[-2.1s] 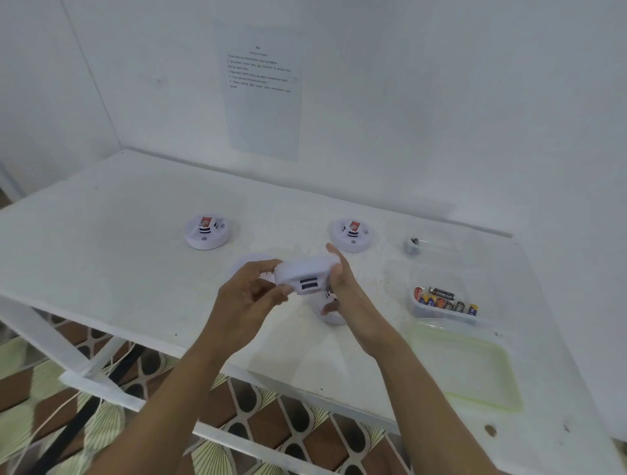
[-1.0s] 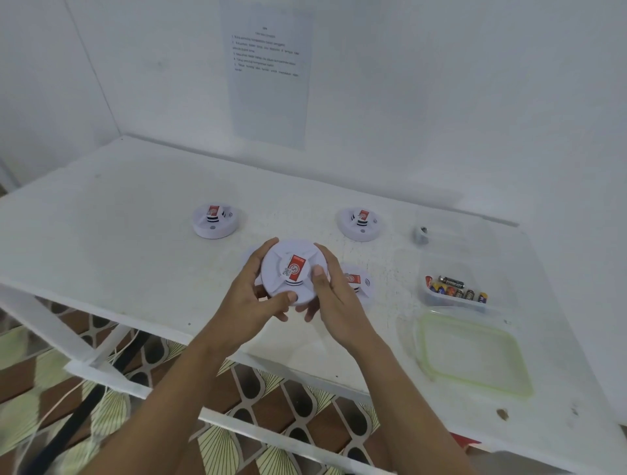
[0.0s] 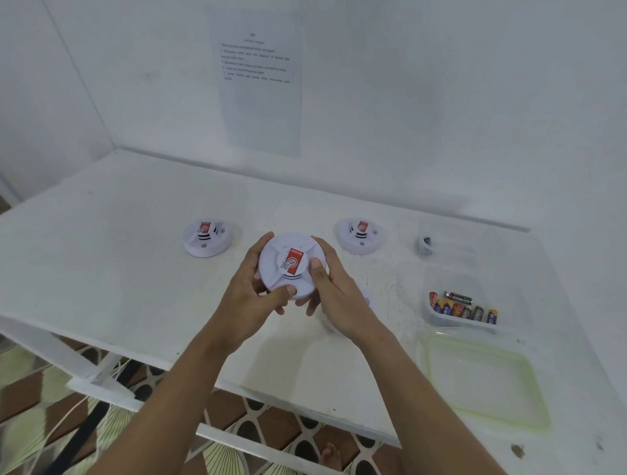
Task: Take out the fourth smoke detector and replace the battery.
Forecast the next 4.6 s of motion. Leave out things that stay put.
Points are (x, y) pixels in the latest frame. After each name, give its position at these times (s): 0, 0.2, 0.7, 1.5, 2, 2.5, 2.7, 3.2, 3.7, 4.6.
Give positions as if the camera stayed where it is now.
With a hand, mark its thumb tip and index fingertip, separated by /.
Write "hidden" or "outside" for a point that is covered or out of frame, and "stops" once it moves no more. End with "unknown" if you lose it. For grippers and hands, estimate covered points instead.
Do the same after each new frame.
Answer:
white round smoke detector: (292, 265) (299, 259) (309, 247) (301, 257) (306, 294) (309, 307) (308, 304) (336, 293) (336, 302) (324, 314)
white plastic mounting plate: hidden hidden hidden hidden (304, 288) (303, 304) (303, 300) (273, 313) (273, 339) (278, 350)
green AA battery: hidden hidden hidden hidden hidden hidden hidden (319, 292) (315, 300) (304, 321)
left hand: (292, 287)/(275, 236) (299, 280)/(281, 230) (313, 268)/(293, 222) (283, 264)/(285, 249) (279, 311)/(296, 290) (306, 326)/(303, 282) (306, 324)/(301, 282) (279, 336)/(272, 298) (278, 338)/(272, 307) (311, 293)/(308, 298)
right hand: (311, 256)/(304, 239) (318, 250)/(310, 234) (328, 237)/(319, 224) (317, 251)/(308, 234) (305, 326)/(307, 269) (310, 344)/(305, 274) (309, 339)/(306, 271) (332, 329)/(339, 266) (331, 344)/(341, 278) (319, 353)/(325, 283)

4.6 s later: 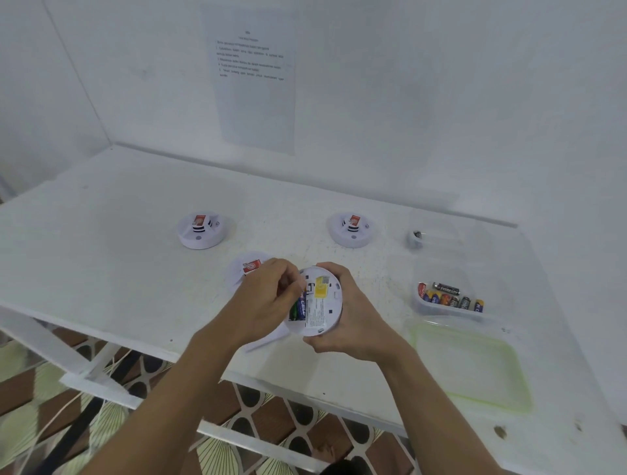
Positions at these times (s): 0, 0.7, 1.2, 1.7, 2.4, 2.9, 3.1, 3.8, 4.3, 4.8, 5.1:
white round smoke detector: (315, 301) (318, 290) (322, 284) (320, 287) (328, 286) (328, 282) (324, 282) (311, 284) (332, 281) (325, 290) (316, 297)
white plastic mounting plate: (268, 337) (268, 337) (268, 337) (268, 337) (268, 337) (268, 337) (268, 337) (268, 337) (271, 321) (267, 285) (300, 291)
green AA battery: (295, 308) (297, 294) (299, 291) (301, 287) (305, 291) (305, 292) (301, 284) (289, 282) (314, 278) (307, 288) hidden
left hand: (302, 280)/(299, 285) (313, 279)/(305, 266) (304, 287)/(309, 268) (303, 306)/(303, 301) (302, 303)/(307, 292) (304, 302)/(309, 285) (299, 295)/(303, 282) (289, 285)/(297, 271) (282, 336)/(278, 303) (280, 304)/(270, 259) (309, 311)/(308, 255)
right hand: (309, 338)/(316, 271) (310, 325)/(323, 262) (312, 320)/(326, 259) (321, 324)/(321, 259) (324, 323)/(330, 260) (324, 317)/(332, 257) (321, 319)/(328, 257) (308, 325)/(315, 257) (322, 319)/(339, 259) (321, 327)/(330, 264) (312, 334)/(312, 269)

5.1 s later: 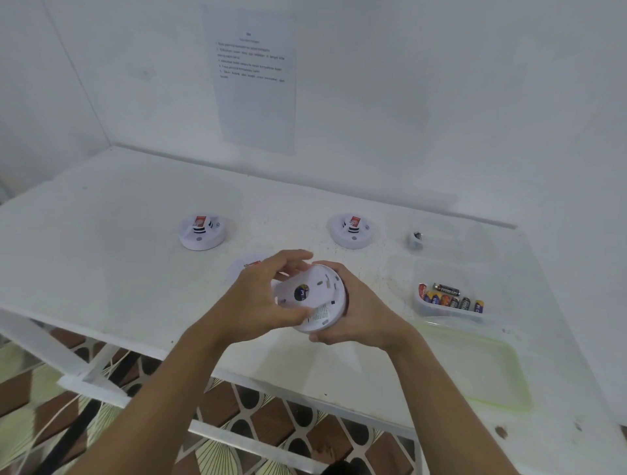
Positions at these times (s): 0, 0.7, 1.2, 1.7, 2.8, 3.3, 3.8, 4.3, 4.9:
white round smoke detector: (317, 298) (318, 295) (312, 285) (310, 290) (284, 267) (292, 265) (296, 260) (294, 260) (288, 267)
left hand: (311, 312)/(310, 256) (318, 309)/(329, 285) (308, 306)/(300, 261) (300, 308)/(300, 265) (255, 263)/(259, 240) (292, 288)/(273, 240) (297, 282)/(274, 234) (295, 284)/(272, 234) (261, 276)/(265, 244)
right hand: (314, 334)/(314, 270) (316, 329)/(313, 266) (314, 320)/(311, 255) (313, 326)/(307, 262) (313, 272)/(303, 258) (317, 268)/(309, 268) (322, 262)/(314, 262) (320, 263)/(313, 263) (315, 270)/(309, 258)

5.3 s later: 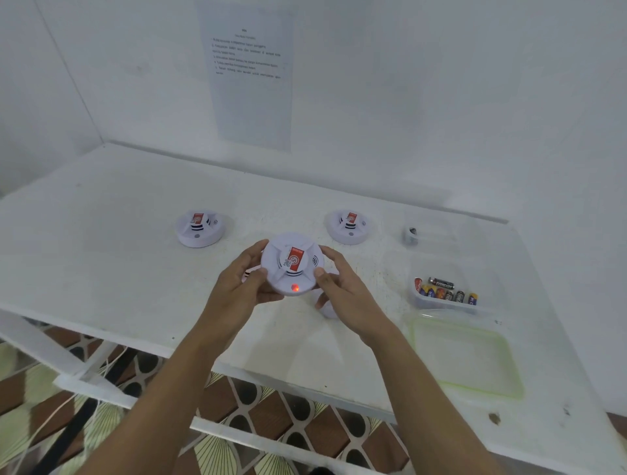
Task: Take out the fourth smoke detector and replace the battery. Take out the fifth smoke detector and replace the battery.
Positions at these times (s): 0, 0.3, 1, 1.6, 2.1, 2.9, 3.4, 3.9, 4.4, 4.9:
white round smoke detector: (292, 263) (301, 253) (320, 226) (321, 222) (303, 214) (289, 205) (286, 203) (278, 219) stops
left hand: (263, 267)/(271, 243) (273, 256)/(280, 232) (292, 231)/(296, 210) (298, 225)/(299, 205) (282, 217)/(283, 195) (267, 209)/(270, 188) (268, 201)/(269, 185) (259, 214)/(257, 208) (220, 205)/(225, 197) (169, 254)/(157, 253)
right hand: (315, 265)/(314, 245) (323, 255)/(319, 236) (343, 231)/(343, 209) (342, 229)/(341, 208) (322, 223)/(321, 203) (307, 213)/(308, 194) (304, 211)/(305, 193) (295, 226)/(293, 230) (257, 212)/(256, 190) (196, 247)/(190, 208)

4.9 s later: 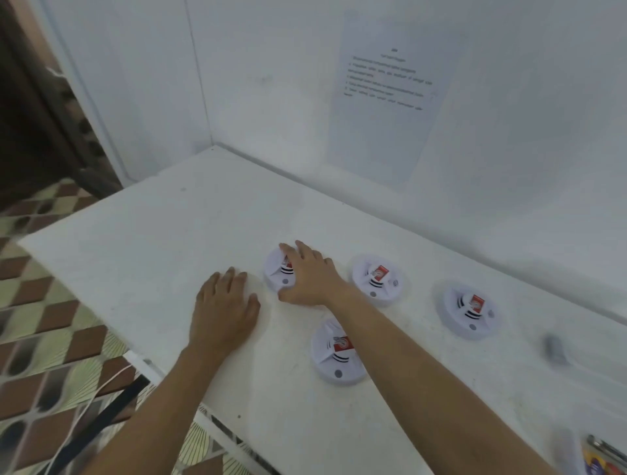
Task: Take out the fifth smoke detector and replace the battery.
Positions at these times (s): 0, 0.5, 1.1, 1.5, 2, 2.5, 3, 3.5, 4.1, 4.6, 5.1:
white round smoke detector: (284, 268) (318, 273) (413, 350) (424, 372) (429, 418) (400, 449) (384, 461) (393, 471) outside outside outside
white plastic mounting plate: hidden hidden (390, 331) (406, 348) (413, 394) (388, 418) (375, 430) (377, 434) (367, 433) (349, 447) (345, 451)
red and black AA battery: hidden hidden hidden hidden hidden hidden hidden hidden (426, 465) outside outside
left hand: (252, 298)/(239, 286) (250, 297)/(239, 275) (360, 349)/(368, 337) (385, 366)/(385, 338) (428, 455)/(418, 365) outside/(388, 391) outside/(377, 399) outside/(384, 409) outside/(373, 418) outside/(352, 431) (396, 455)/(407, 450)
right hand: (281, 293)/(283, 244) (302, 297)/(316, 242) (393, 377)/(411, 312) (396, 405)/(417, 327) (408, 449)/(421, 365) outside/(397, 392) outside/(383, 387) outside/(387, 402) outside/(422, 418) outside/(463, 452) outside/(471, 455)

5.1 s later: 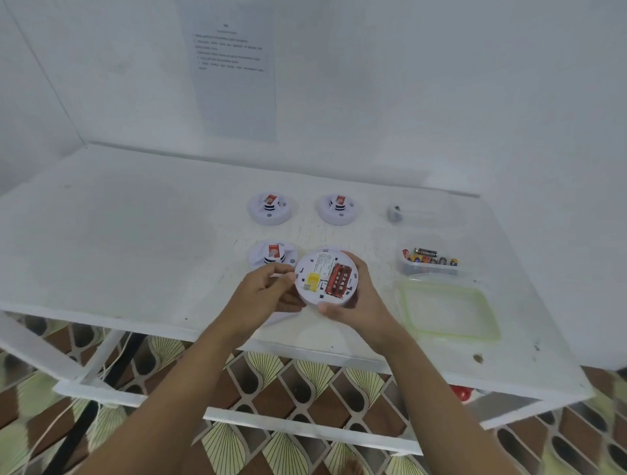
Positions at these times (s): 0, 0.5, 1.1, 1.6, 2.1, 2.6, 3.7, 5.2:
white round smoke detector: (326, 277) (357, 256) (411, 243) (453, 226) (470, 225) (479, 230) (498, 230) (488, 229)
red and black AA battery: (336, 279) (358, 263) (403, 250) (447, 235) (465, 233) (469, 235) (484, 235) (482, 233)
left hand: (291, 274)/(300, 273) (337, 260)/(331, 247) (391, 232)/(395, 230) (439, 221)/(442, 216) (461, 223)/(460, 214) (458, 219)/(462, 224) (467, 234)/(473, 223) (485, 236)/(484, 231)
right hand: (314, 306)/(332, 257) (365, 263)/(374, 247) (417, 226)/(410, 217) (461, 212)/(456, 200) (478, 214)/(477, 201) (490, 216)/(483, 206) (511, 220)/(511, 210) (503, 215)/(498, 206)

